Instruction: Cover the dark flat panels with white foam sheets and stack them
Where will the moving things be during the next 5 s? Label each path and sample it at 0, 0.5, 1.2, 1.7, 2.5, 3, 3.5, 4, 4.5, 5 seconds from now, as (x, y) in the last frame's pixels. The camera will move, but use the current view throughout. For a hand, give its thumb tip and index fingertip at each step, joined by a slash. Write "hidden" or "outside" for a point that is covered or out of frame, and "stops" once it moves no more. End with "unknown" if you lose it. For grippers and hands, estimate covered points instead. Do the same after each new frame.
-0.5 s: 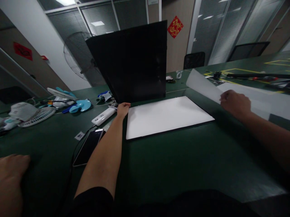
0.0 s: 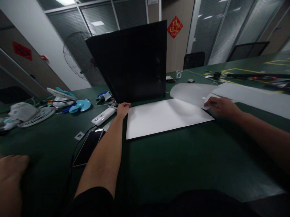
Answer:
white foam sheet: (199, 98) (186, 111) (179, 112) (173, 113) (167, 116) (165, 116) (165, 116) (164, 116) (164, 117) (162, 118)
right hand: (208, 107)/(207, 104) (205, 112)/(201, 111) (204, 103)/(211, 98) (198, 108)/(206, 99) (194, 110)/(199, 102) (193, 110)/(195, 104) (191, 113)/(192, 111) (191, 113)/(190, 110) (193, 111)/(192, 109) (206, 103)/(209, 97)

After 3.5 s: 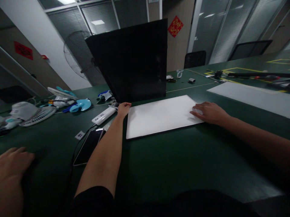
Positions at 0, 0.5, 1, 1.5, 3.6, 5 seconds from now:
right hand: (192, 113)/(192, 111) (191, 113)/(190, 110) (193, 111)/(193, 108) (206, 103)/(210, 97) unknown

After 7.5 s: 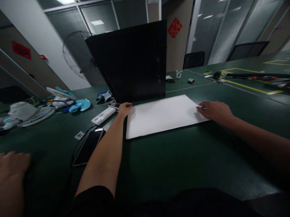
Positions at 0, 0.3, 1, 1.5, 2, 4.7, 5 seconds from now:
dark flat panel: hidden hidden hidden hidden hidden (248, 134) (241, 131)
white foam sheet: (164, 116) (164, 116) (164, 116) (164, 116) (165, 114) (247, 118) (247, 116)
left hand: (131, 107)/(132, 105) (131, 107)/(132, 105) (130, 107)/(132, 106) (131, 107)/(133, 106) (131, 107)/(134, 106) (229, 124)/(227, 127) (198, 108)/(199, 112)
right hand: (197, 108)/(200, 106) (197, 108)/(200, 106) (197, 108)/(200, 106) (201, 104)/(200, 105) (210, 99)/(204, 99) unknown

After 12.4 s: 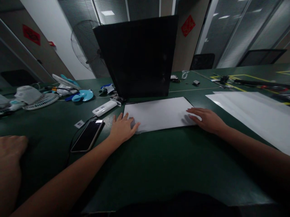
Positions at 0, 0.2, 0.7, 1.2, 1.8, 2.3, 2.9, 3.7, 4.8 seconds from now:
white foam sheet: (254, 113) (254, 113) (254, 113) (254, 113) (255, 111) (219, 79) (170, 114) (160, 113) (162, 115)
left hand: (140, 124)/(134, 120) (138, 123)/(131, 117) (138, 123)/(134, 118) (140, 126)/(133, 114) (143, 132)/(135, 115) (143, 132)/(135, 116) (143, 131)/(133, 112) (143, 132)/(133, 118) (143, 132)/(136, 117)
right hand: (191, 118)/(186, 112) (195, 113)/(195, 113) (199, 111)/(200, 110) (218, 106)/(225, 103) (233, 111)/(241, 110) (221, 106)/(219, 101) (188, 128)/(179, 124) (196, 113)/(197, 113) (196, 128)/(189, 121)

